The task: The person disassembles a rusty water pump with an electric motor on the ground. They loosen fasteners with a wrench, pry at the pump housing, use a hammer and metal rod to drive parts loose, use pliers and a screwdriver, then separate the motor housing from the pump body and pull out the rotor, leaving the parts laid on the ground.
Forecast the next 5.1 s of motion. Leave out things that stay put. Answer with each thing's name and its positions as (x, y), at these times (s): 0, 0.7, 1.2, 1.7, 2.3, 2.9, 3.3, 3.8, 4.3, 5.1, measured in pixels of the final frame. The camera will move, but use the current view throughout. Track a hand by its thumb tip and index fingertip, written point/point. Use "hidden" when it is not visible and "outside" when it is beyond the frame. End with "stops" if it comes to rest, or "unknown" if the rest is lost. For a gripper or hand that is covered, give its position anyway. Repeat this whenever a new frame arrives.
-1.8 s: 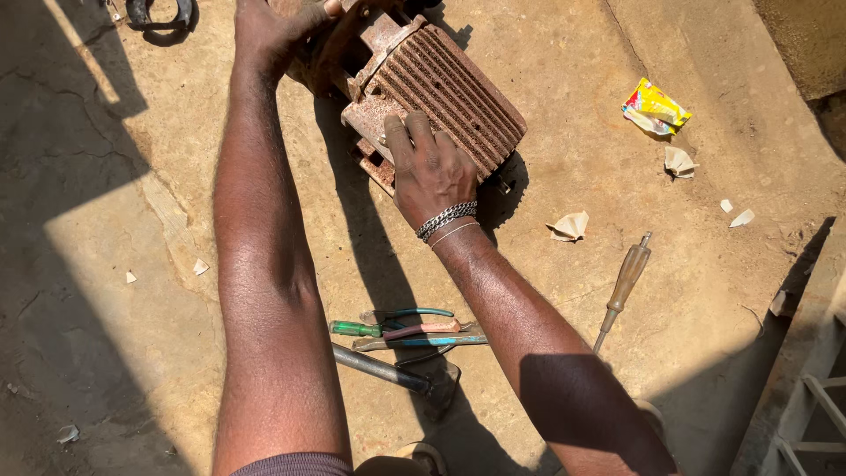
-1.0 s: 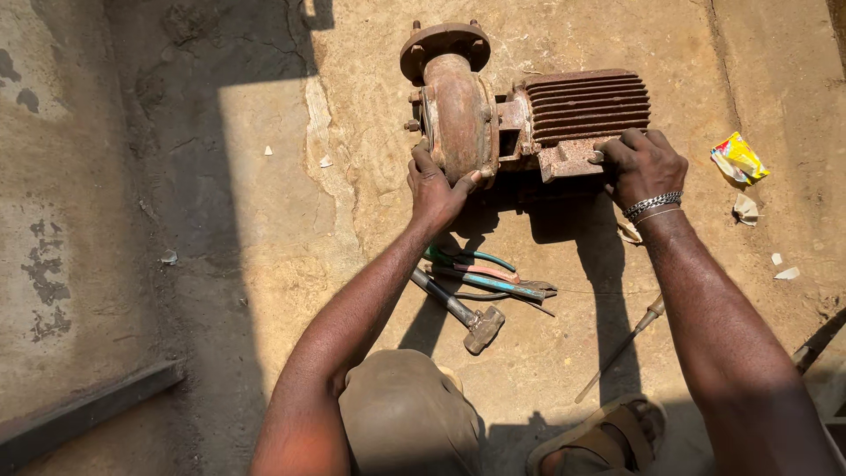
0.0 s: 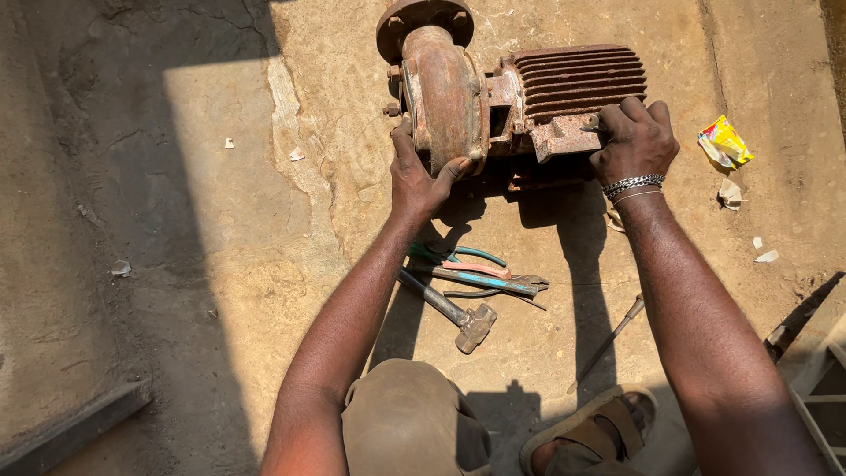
rusty water pump with electric motor: (516, 100) (514, 102) (504, 106) (490, 110) (494, 120) (540, 182) (571, 133) (573, 110) (581, 113) (586, 103)
small open-ended wrench: (592, 124) (513, 215) (531, 202) hidden hidden (576, 283) (617, 239) (614, 225) (611, 207) (565, 156)
left hand: (467, 160)/(411, 116) (494, 108)/(459, 52) (456, 118)/(384, 59) (433, 123)/(371, 107) (432, 122)/(384, 121) (498, 124)/(427, 114) (512, 20)/(491, 26) outside (571, 85)/outside (584, 58)/outside
right hand: (607, 138)/(607, 127) (516, 211)/(511, 210) (531, 205)/(533, 201) (533, 174)/(529, 178) (545, 162)/(548, 165) (544, 268)/(552, 279) (592, 221)/(586, 225) (620, 179)/(614, 191) (613, 214)/(619, 207) (581, 158)/(584, 150)

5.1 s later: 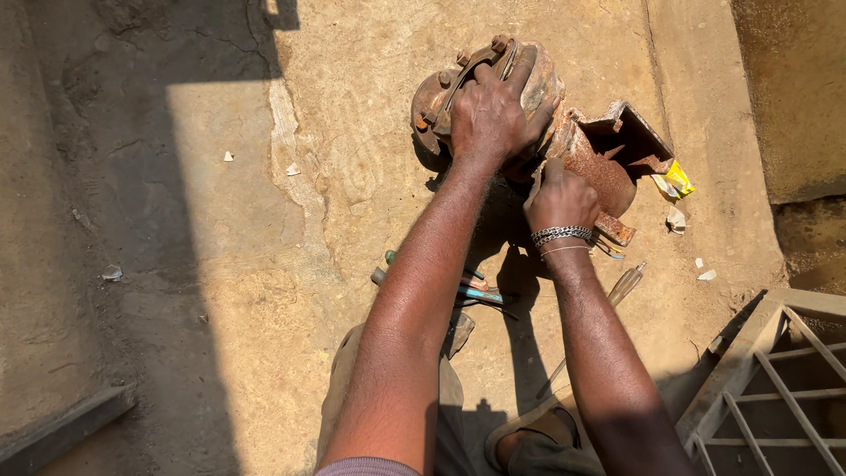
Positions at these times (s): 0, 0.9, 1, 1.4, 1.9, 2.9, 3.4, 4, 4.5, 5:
rusty water pump with electric motor: (555, 139) (549, 147) (548, 146) (549, 144) (553, 142) (547, 153) (550, 152) (546, 159) stops
small open-ended wrench: (537, 182) (514, 234) (501, 228) (507, 194) (504, 193) (513, 201) (555, 168) (494, 209) stops
left hand: (553, 102)/(525, 42) (543, 109)/(518, 50) (540, 109)/(515, 51) (532, 110)/(513, 51) (533, 109)/(513, 51) (523, 132)/(511, 74) (522, 142)/(511, 81) (520, 140)/(511, 79) (519, 142)/(507, 81) (519, 147)/(507, 87)
right hand: (550, 185)/(553, 178) (508, 238)/(507, 233) (498, 235)/(490, 225) (501, 199)/(491, 204) (495, 193)/(492, 196) (512, 208)/(503, 217) (561, 189)/(563, 199) (483, 230)/(508, 211) (489, 225)/(503, 207) (489, 218)/(507, 203)

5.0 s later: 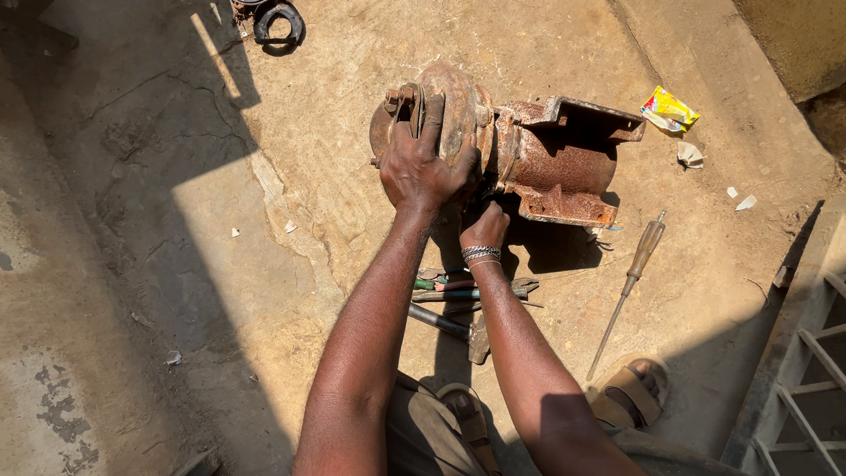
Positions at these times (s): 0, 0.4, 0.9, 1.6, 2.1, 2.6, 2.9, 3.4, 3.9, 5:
small open-ended wrench: (484, 198) (502, 191) (488, 206) (484, 202) (500, 193) (483, 241) (481, 211) (484, 203) stops
right hand: (482, 215)/(496, 195) (507, 200)/(512, 207) (481, 222)/(492, 209) (486, 221)/(490, 204) (502, 201)/(507, 202) (482, 242)/(481, 236) (477, 231)/(487, 217) (480, 226)/(500, 194) (480, 223)/(487, 210) (483, 229)/(490, 216)

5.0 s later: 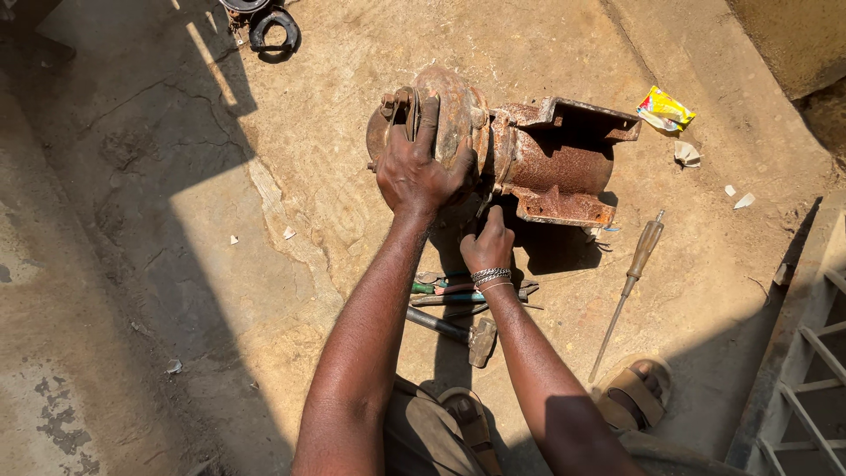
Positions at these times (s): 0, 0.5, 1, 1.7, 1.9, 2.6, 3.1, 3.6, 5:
small open-ended wrench: (484, 208) (482, 204) (502, 177) (576, 90) (554, 85) (542, 86) (538, 94) (537, 92) (549, 95)
left hand: (469, 145)/(433, 92) (469, 142)/(432, 92) (471, 146)/(434, 96) (464, 147)/(431, 98) (462, 146)/(426, 92) (445, 152)/(411, 101) unknown
right hand: (481, 231)/(488, 219) (481, 233)/(485, 209) (504, 196)/(505, 190) (589, 100)/(585, 102) (567, 81)/(563, 85) (555, 90)/(554, 96) (537, 99)/(546, 99) (534, 98)/(544, 100) (544, 104)/(554, 101)

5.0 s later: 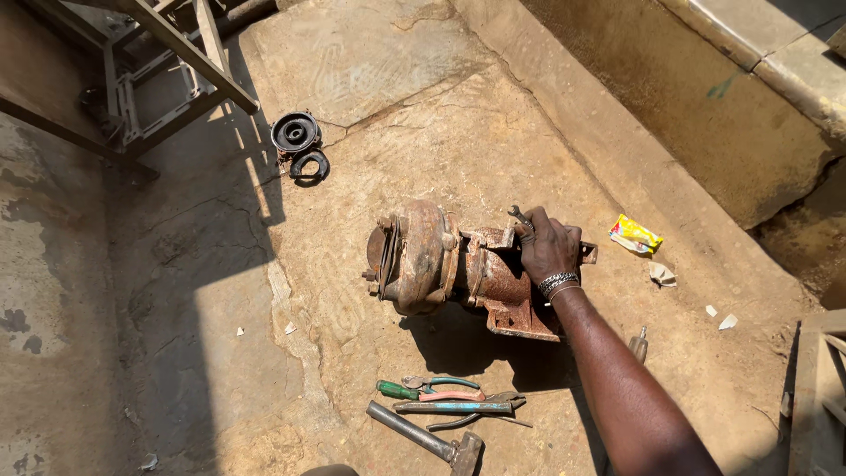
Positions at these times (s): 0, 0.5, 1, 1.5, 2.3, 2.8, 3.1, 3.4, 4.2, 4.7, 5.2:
small open-ended wrench: (521, 218) (519, 218) (522, 218) (525, 222) (524, 223) (522, 228) (519, 230) (517, 231) (522, 216) (519, 274) (496, 298)
left hand: (514, 272)/(516, 234) (560, 459)/(578, 433) (454, 319)/(452, 312) (466, 297)/(459, 312) (465, 298)/(457, 315) (466, 301)/(471, 318) (464, 301)/(473, 330) (460, 300)/(470, 329) (456, 295)/(439, 249) (464, 282)/(422, 222) (464, 292)/(420, 231)
right hand: (516, 225)/(526, 223) (519, 222)/(525, 221) (515, 218)/(527, 219) (516, 222)/(531, 224) (517, 222)/(530, 222) (514, 228)/(529, 228) (512, 230)/(527, 230) (512, 231)/(524, 231) (516, 218)/(528, 221) (509, 284)/(514, 282) (478, 326)/(472, 343)

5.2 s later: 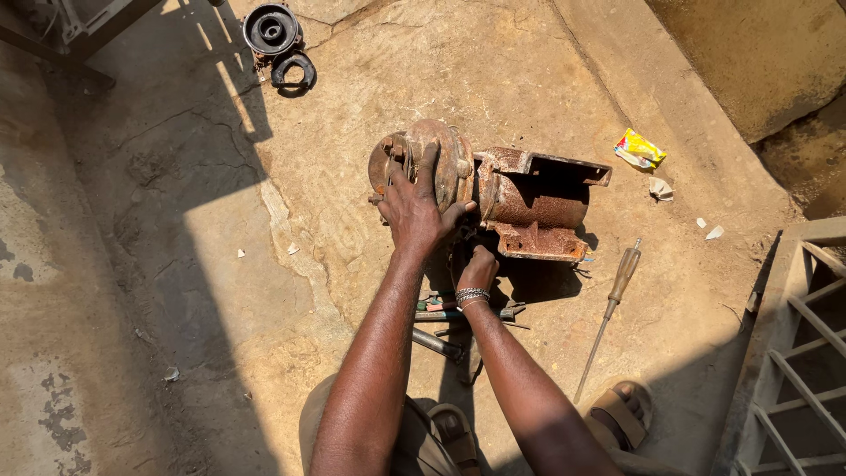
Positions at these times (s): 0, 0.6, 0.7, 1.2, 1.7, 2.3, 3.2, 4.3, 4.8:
small open-ended wrench: (508, 214) (482, 235) (488, 228) (469, 245) (468, 235) (475, 236) (467, 261) (475, 232) (486, 205)
right hand: (483, 242)/(479, 258) (483, 236)/(482, 241) (494, 236)/(495, 238) (472, 252)/(474, 253) (482, 228)/(467, 233) (472, 250)/(474, 250) (464, 266)/(465, 266) (475, 243)/(472, 251) (491, 188)/(496, 184)

